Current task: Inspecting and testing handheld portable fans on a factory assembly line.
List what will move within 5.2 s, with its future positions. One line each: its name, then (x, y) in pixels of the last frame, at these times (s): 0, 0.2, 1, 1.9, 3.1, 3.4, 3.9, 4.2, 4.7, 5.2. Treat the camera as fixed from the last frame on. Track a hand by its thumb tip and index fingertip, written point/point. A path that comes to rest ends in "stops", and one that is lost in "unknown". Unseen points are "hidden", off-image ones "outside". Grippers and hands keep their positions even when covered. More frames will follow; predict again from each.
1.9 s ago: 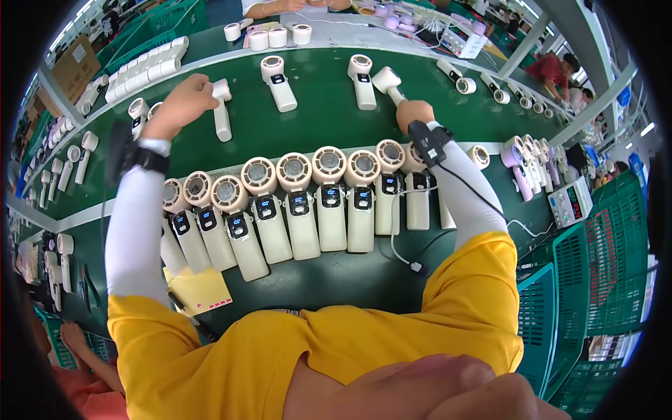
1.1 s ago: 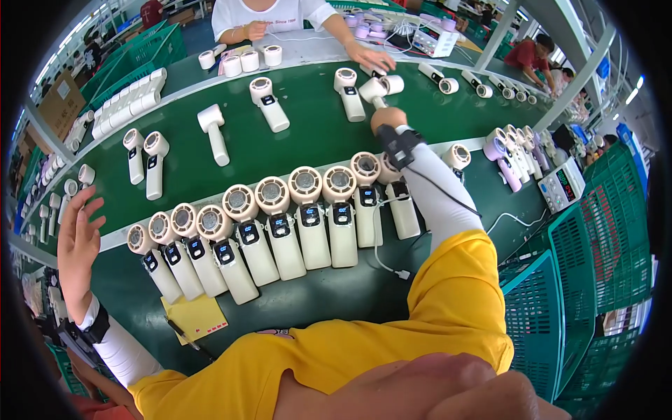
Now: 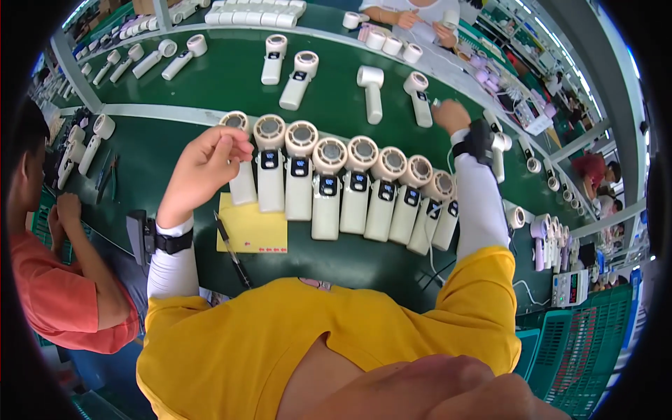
cream handheld fan: (240, 166) (240, 166) (423, 136) (408, 228) (355, 233) (370, 232) (382, 212) (384, 208) (332, 179) (162, 141)
white charging cable: (430, 220) (433, 218) (453, 190) hidden (403, 257) (387, 259) (404, 260) (413, 260) (427, 261) (399, 263)
left hand: (235, 143)/(248, 140) (223, 148)/(234, 146) (412, 181)/(401, 179) (397, 282)/(419, 225) (339, 212)/(368, 174) (346, 245)/(378, 168) (367, 224)/(378, 120) (360, 213)/(372, 130) (326, 188)/(333, 75) (166, 136)/(182, 118)
right hand: (429, 106)/(441, 112) (412, 113)/(425, 121) (508, 139)/(487, 111) (483, 220)/(489, 157) (406, 234)/(397, 237) (406, 264)/(390, 263) (398, 215)/(385, 227) (398, 212)/(382, 216) (505, 206)/(478, 194) (543, 201)/(525, 182)

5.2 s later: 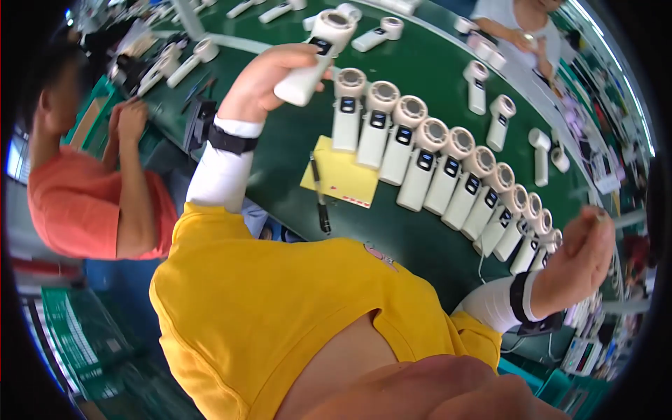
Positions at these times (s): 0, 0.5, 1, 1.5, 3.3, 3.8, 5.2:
cream handheld fan: (315, 58) (219, 66) (194, 76) stops
cream handheld fan: (348, 108) (348, 108) (346, 108) (455, 119) (462, 170) (477, 157) (480, 105)
white charging cable: (485, 241) (498, 222) (506, 219) (499, 222) (483, 202) hidden (562, 269)
left hand: (309, 58)/(325, 50) (228, 69)/(217, 69) (349, 123)/(325, 110) (436, 148)/(418, 113) (437, 189)/(482, 140) (450, 185)/(483, 127) (483, 120)/(476, 107)
right hand: (604, 225)/(595, 207) (623, 231)/(610, 208) (619, 247)/(606, 221) (575, 175)/(550, 136) (496, 209)/(481, 217) (491, 195)/(476, 203) unknown

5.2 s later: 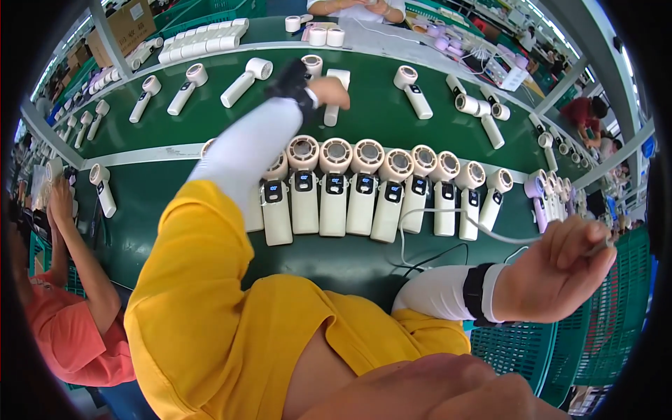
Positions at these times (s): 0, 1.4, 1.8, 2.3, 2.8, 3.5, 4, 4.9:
cream handheld fan: (336, 97) (390, 120) stops
cream handheld fan: (311, 68) (269, 30) (229, 112) (226, 129) (225, 131) (221, 131) (219, 134) (206, 133)
cream handheld fan: (413, 91) (439, 30) (326, 106) (301, 119) (295, 123) (272, 133) (279, 132) (262, 137)
white charging cable: (452, 211) (434, 118) (394, 158) (356, 171) (353, 186) (338, 190) (343, 189) (330, 177)
left hand: (342, 109)/(333, 101) (282, 43)/(280, 28) (226, 162)/(233, 103) (223, 176)/(225, 117) (224, 181)/(224, 122) (221, 187)/(223, 128) (218, 194)/(220, 128) (194, 183)/(207, 121)
right hand: (612, 262)/(594, 230) (433, 38)/(427, 37) (317, 134)/(315, 98) (297, 142)/(291, 109) (294, 151)/(295, 114) (279, 155)/(283, 111) (283, 158)/(289, 109) (273, 155)/(278, 113)

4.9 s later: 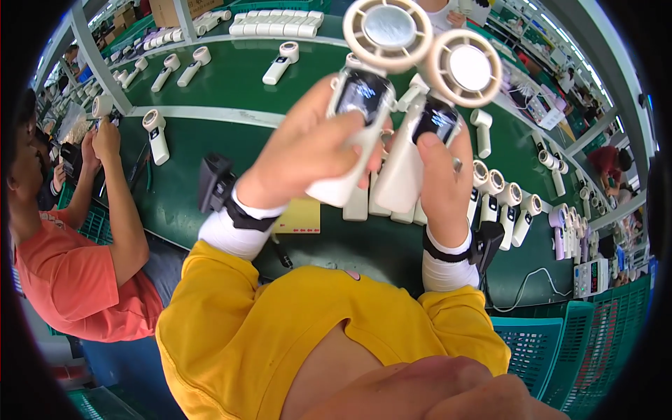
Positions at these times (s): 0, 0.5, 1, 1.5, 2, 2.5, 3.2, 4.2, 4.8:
cream handheld fan: (362, 100) (238, 97) (280, 96) (256, 109) (266, 123) (391, 152) (406, 168) (367, 145) (376, 136)
cream handheld fan: (436, 121) (266, 159) (281, 156) (246, 153) stops
white charging cable: (458, 165) (309, 210) (435, 252) (382, 215) (354, 208) (410, 205) (493, 181) (411, 206) (406, 210)
black pen: (281, 252) (281, 252) (281, 252) (262, 220) (323, 216) (324, 237) stops
left hand: (361, 136)/(372, 90) (234, 89)/(253, 89) (275, 71)/(299, 71) (257, 64)/(287, 60) (271, 65)/(312, 59) (385, 165)/(391, 151) (392, 216)/(408, 161) (352, 146)/(382, 122) (352, 173)/(380, 104)
right hand: (422, 136)/(422, 106) (257, 159)/(264, 169) (270, 175)/(285, 178) (275, 253)/(290, 252) (353, 208)/(359, 199) (491, 117)/(460, 94) (476, 170)/(485, 127) (410, 168)/(400, 172) (400, 169)/(401, 184)

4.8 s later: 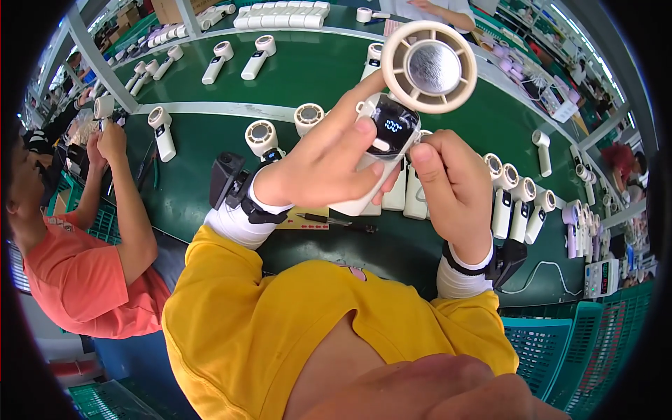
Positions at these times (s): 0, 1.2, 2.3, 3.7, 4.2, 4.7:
cream handheld fan: (394, 124) (230, 19) (458, 102) stops
cream handheld fan: (265, 145) (265, 145) (270, 163) (444, 173) (170, 204) (169, 277)
white charging cable: (420, 191) (472, 194) (474, 201) (448, 234) (437, 191) (453, 198)
left hand: (371, 154)/(397, 94) (231, 99)/(212, 39) (275, 160)/(260, 154) (422, 204)/(442, 157) (235, 136)/(322, 86) (175, 344)/(154, 268)
right hand: (414, 153)/(416, 167) (586, 177)/(569, 163) (622, 237)/(609, 204) (516, 128)/(483, 106) (515, 146)/(490, 119) (481, 140)/(473, 133)

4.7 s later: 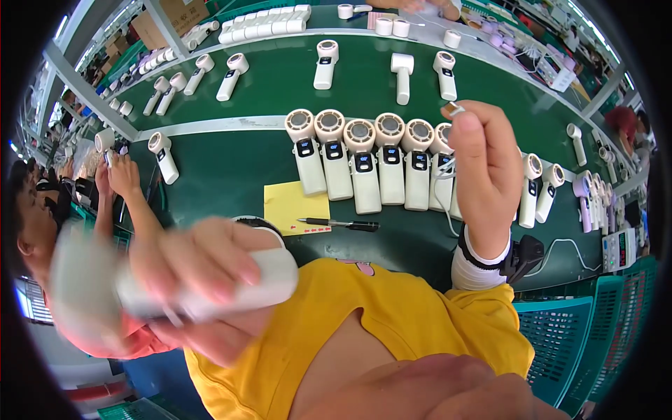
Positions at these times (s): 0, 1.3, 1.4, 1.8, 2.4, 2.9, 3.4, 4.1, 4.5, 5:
cream handheld fan: (168, 286) (382, 112) (378, 117) (123, 245) (378, 272) (398, 295) (338, 78) (343, 73) stops
cream handheld fan: (306, 151) (306, 151) (306, 151) (306, 151) (306, 151) (306, 151) (306, 151) (306, 151) (297, 140) (366, 111)
white charging cable: (438, 184) (417, 194) (423, 203) (425, 177) (354, 171) (377, 186) (429, 178) (485, 162) (471, 167) (418, 180)
left hand: (174, 343)/(149, 277) (375, 153)/(379, 81) (373, 152)/(377, 79) (144, 312)/(71, 216) (359, 263)/(389, 228) (399, 279)/(430, 289) (351, 75)/(354, 70) (333, 82)/(317, 82) (305, 171)/(287, 162) (366, 154)/(354, 134)
right hand: (460, 120)/(452, 114) (399, 134)/(400, 143) (402, 135)/(401, 142) (510, 110)/(495, 105) (382, 140)/(369, 150) (386, 131)/(381, 152) (527, 91)/(512, 100) (622, 181)/(601, 169) (613, 164)/(589, 151) (473, 84)/(447, 58)

